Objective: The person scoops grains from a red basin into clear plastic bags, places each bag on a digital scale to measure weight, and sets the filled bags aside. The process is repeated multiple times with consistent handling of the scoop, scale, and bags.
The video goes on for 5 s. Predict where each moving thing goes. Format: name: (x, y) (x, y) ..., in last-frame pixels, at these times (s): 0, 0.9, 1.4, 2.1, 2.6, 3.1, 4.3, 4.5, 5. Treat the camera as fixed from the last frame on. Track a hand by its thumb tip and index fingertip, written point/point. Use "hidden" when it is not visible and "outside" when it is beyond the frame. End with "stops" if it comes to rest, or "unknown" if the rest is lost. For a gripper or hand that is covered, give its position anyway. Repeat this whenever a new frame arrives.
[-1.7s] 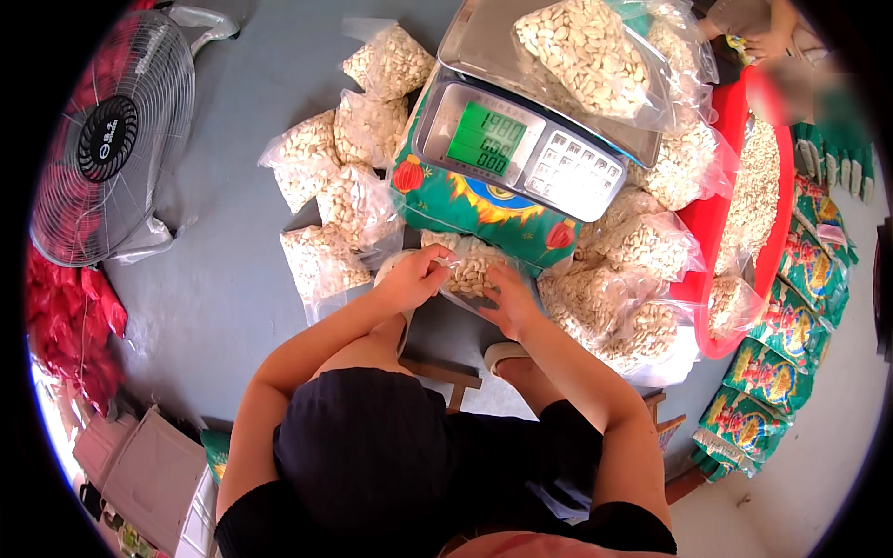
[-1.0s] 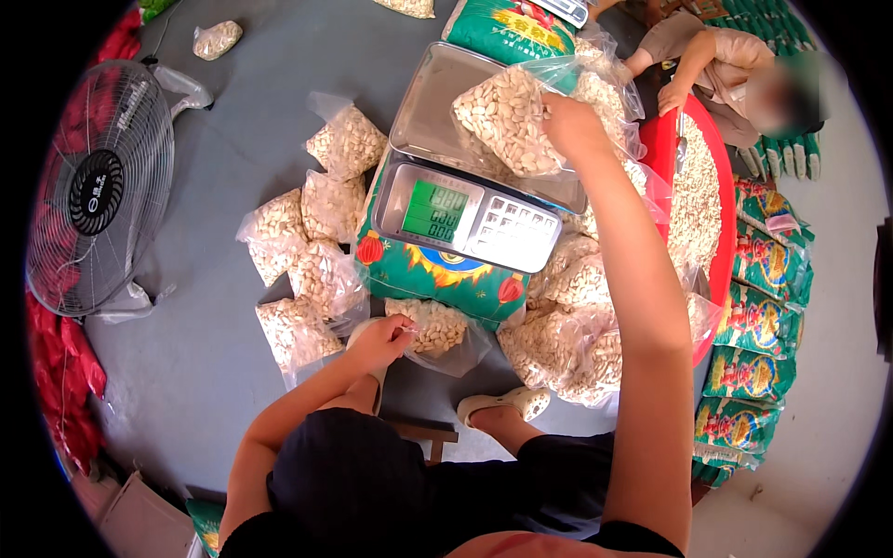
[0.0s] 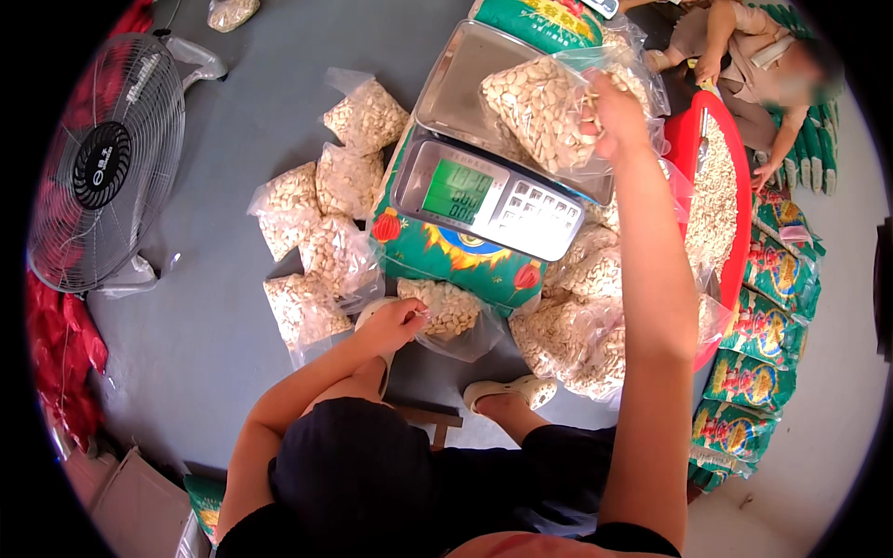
right hand: (589, 72)/(583, 75) (439, 314)/(435, 321) (588, 176)/(583, 167) (560, 97)/(573, 96) (612, 208)/(600, 216) (443, 333)/(450, 321) (594, 106)/(600, 109) (642, 114)/(628, 108) (602, 207)/(583, 218)

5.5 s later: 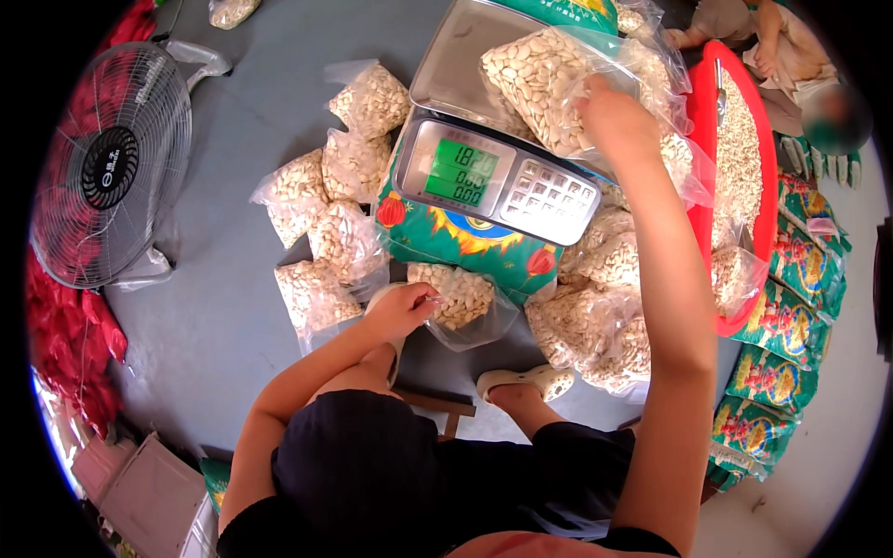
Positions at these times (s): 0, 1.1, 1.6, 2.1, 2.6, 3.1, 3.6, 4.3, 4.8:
clear plastic bag of pale seeds: (546, 88) (551, 92) (551, 92) (547, 89) (394, 106) (278, 116) (294, 143) stops
clear plastic bag of pale seeds: (614, 261) (614, 261) (614, 261) (614, 261) (614, 261) (614, 261) (614, 261) (614, 261) (688, 260)
left hand: (436, 304)/(433, 304) (435, 304)/(434, 303) (431, 302)/(433, 299) (430, 303)/(430, 300) (432, 314)/(432, 304) (428, 316)/(431, 305) (420, 317)/(423, 308) (422, 312)/(423, 306) (428, 311)/(427, 305)
right hand: (584, 101)/(599, 96) (504, 287)/(512, 306) (504, 271)/(514, 258) (575, 64)/(594, 76) outside/(467, 7) (247, 109)/(265, 101) (314, 270)/(321, 262) (650, 267)/(674, 235) (690, 276)/(690, 266)

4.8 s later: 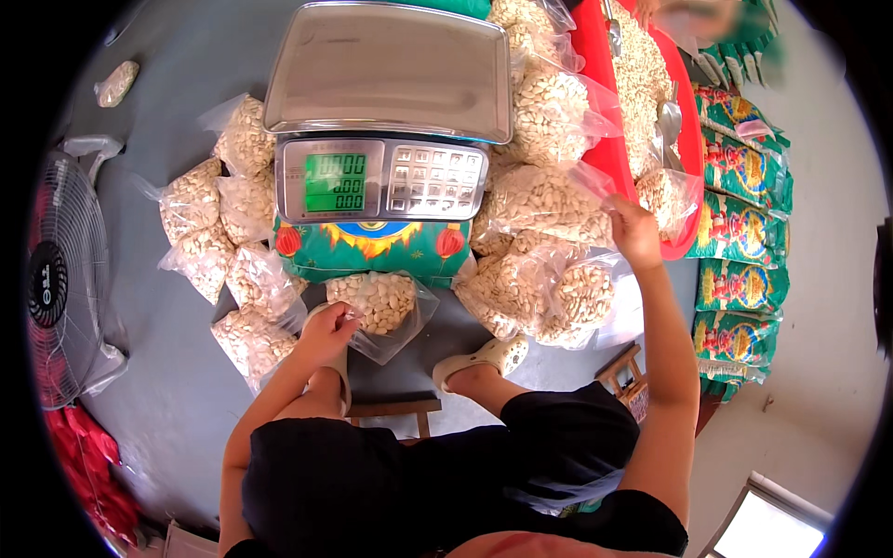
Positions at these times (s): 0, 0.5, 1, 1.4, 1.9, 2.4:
clear plastic bag of pale seeds: (553, 205) (502, 54) (360, 62) (384, 64) stops
right hand: (610, 211)/(607, 202) (608, 30)/(597, 17) (442, 41)/(455, 37) (453, 64)/(493, 48) (453, 63)/(450, 51) (449, 64)/(456, 48)

